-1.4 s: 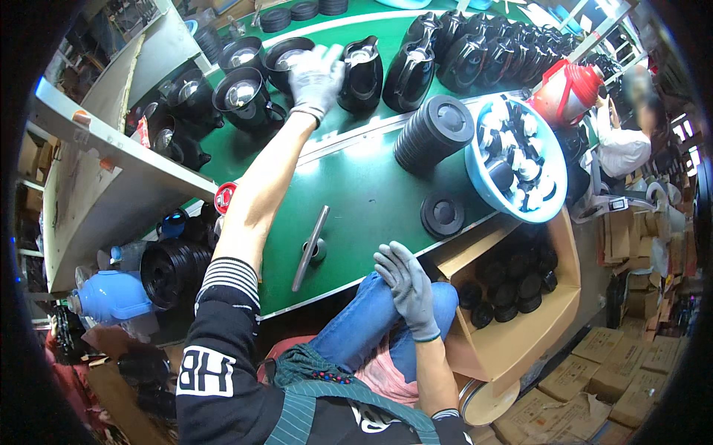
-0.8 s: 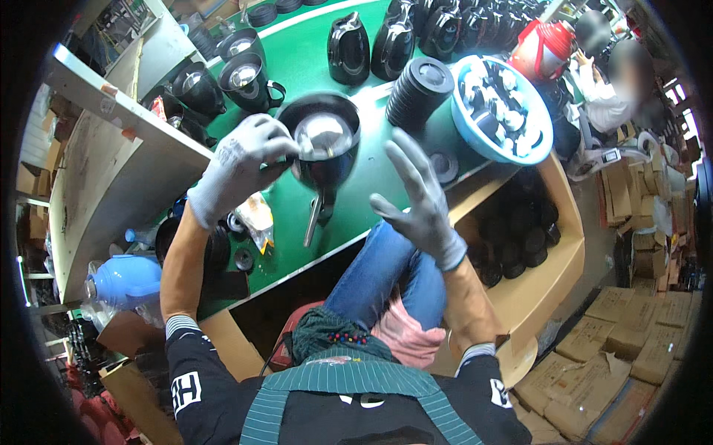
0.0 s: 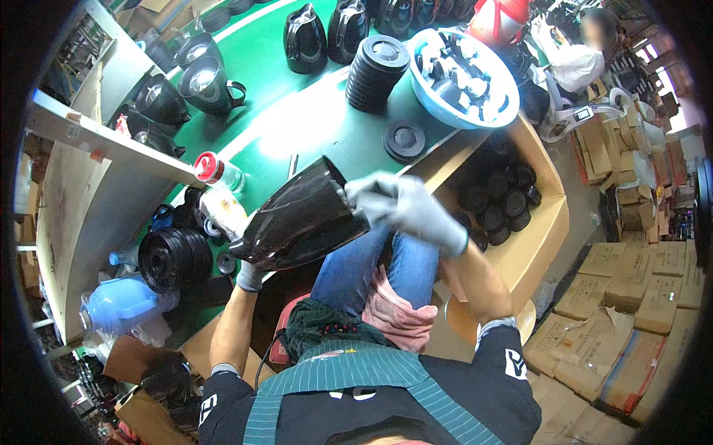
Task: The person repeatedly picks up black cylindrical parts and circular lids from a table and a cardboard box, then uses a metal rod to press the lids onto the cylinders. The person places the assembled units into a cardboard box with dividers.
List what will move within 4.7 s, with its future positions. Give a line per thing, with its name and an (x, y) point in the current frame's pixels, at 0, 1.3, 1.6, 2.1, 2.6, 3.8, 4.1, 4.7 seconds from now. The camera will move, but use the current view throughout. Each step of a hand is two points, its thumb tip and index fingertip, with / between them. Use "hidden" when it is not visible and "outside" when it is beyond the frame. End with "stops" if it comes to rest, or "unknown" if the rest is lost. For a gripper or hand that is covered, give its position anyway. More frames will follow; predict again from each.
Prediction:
black plastic jug body: (303, 217) (361, 261) (357, 290) (358, 298) (356, 287) (416, 304) (397, 313) (384, 321)
round black lid: (384, 52) (424, 249) (434, 295) (433, 303) (432, 278) (442, 275) (400, 281) (401, 298)
metal T-handle rod tool: (293, 167) (293, 167) (293, 167) (293, 167) (293, 167) (293, 167) (289, 187) (389, 268)
left hand: (279, 235)/(285, 210) (302, 248)/(307, 226) (310, 255)/(315, 232) (324, 276)/(328, 245) (323, 272)/(332, 243) (340, 298)/(370, 288) (305, 194)/(290, 169) (393, 302)/(397, 253)
right hand: (360, 195)/(357, 179) (421, 266)/(411, 217) (429, 312)/(436, 227) (438, 305)/(436, 239) (438, 272)/(418, 230) (425, 264)/(424, 243) (426, 253)/(422, 224) (406, 226)/(385, 219)

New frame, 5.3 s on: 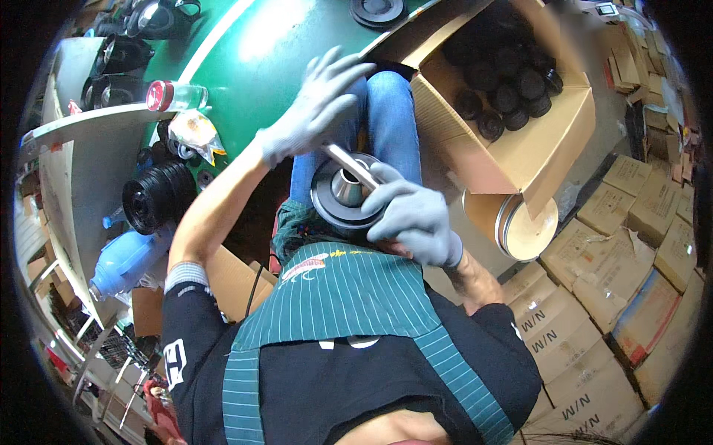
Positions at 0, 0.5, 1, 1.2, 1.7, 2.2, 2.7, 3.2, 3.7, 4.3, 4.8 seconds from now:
black plastic jug body: (343, 222) (343, 222) (349, 201) (355, 198) (293, 64) outside outside stops
black plastic jug body: (159, 18) (159, 18) (159, 18) (159, 18) (159, 18) (159, 18) (166, 3) (270, 104) (277, 150) (248, 128) (262, 126)
round black lid: (346, 192) (348, 183) (363, 172) (367, 168) (359, 42) hidden hidden hidden hidden hidden hidden
round black lid: outside outside outside outside outside outside outside outside outside outside (284, 84)
metal T-handle rod tool: (353, 169) (364, 163) (248, 85) stops
left hand: (352, 101)/(369, 70) (407, 106)/(426, 109) (255, 99)/(248, 93) (260, 103)/(235, 85) (273, 110)/(234, 88) outside (159, 30)/(158, 14) (234, 144)/(236, 114) (287, 168)/(276, 133) (276, 147)/(263, 121) (269, 151)/(261, 123)
right hand: (399, 230)/(382, 227) (331, 257)/(322, 240) (361, 212)/(374, 155) (367, 205)/(381, 154) (360, 53)/(343, 45) (336, 92)/(314, 94) (312, 96)/(298, 86) (325, 142)/(313, 120) (329, 204)/(322, 181) outside (291, 143)/(271, 52)

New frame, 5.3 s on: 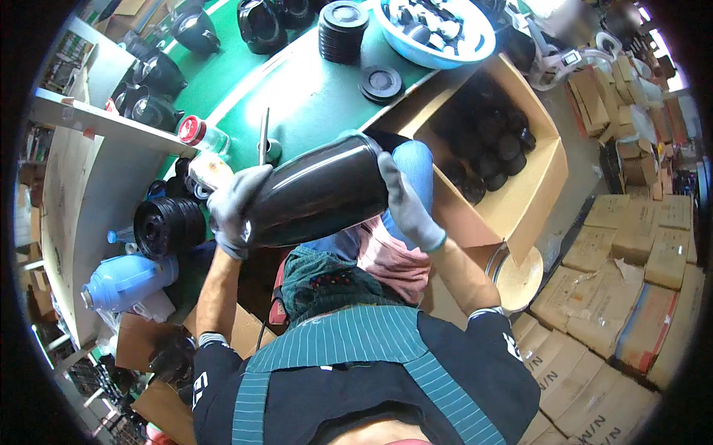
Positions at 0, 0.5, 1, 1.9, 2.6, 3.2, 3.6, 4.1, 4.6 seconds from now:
black plastic jug body: (314, 192) (314, 203) (307, 202) (313, 195) (388, 204) (364, 249) (360, 260) stops
round black lid: (378, 170) (379, 176) (370, 181) (385, 178) (438, 170) (377, 213) (385, 228) (369, 233) (374, 229)
metal T-handle rod tool: (264, 142) (264, 142) (264, 142) (264, 142) (264, 142) (281, 132) (383, 206) (369, 216) (386, 221)
left hand: (268, 199)/(271, 174) (264, 204)/(267, 178) (266, 201)/(266, 178) (270, 192)/(268, 168) (340, 228)/(343, 198) (281, 147)/(277, 127) (369, 223)/(388, 189) (354, 168)/(364, 153) (449, 186)/(463, 193)
right hand: (376, 170)/(367, 143) (387, 172)/(365, 136) (381, 177)/(360, 135) (398, 175)/(376, 133) (435, 159)/(410, 141) (440, 181)/(398, 156) (431, 166)/(403, 155) (419, 220)/(409, 233) (318, 291)/(336, 274)

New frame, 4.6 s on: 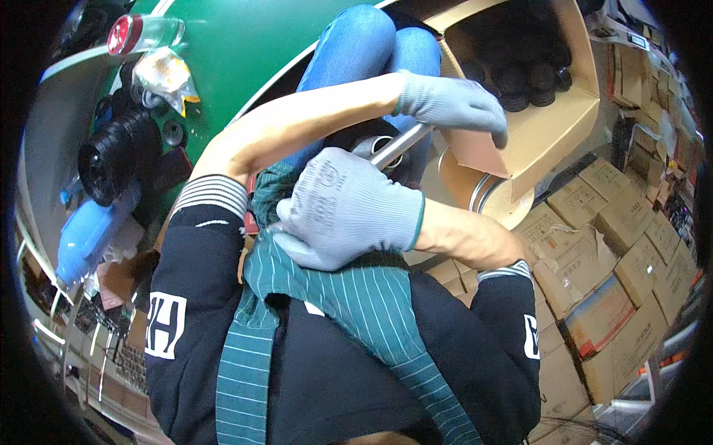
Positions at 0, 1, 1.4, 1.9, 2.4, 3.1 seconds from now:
round black lid: (377, 157) (372, 159) (377, 157) (366, 182) (355, 160) (364, 155)
metal T-handle rod tool: (394, 149) (392, 145) (380, 128) (395, 182) (363, 138) (380, 125)
left hand: (488, 123)/(500, 133) (385, 145)/(345, 140) (376, 149)/(328, 144) (365, 115)/(342, 108) (363, 64)/(348, 101) (410, 81)/(404, 77)
right hand: (295, 245)/(320, 219) (492, 66)/(454, 26) (415, 35)/(411, 53) (450, 177)/(429, 195) (410, 213)/(424, 208) (390, 242)/(418, 231)

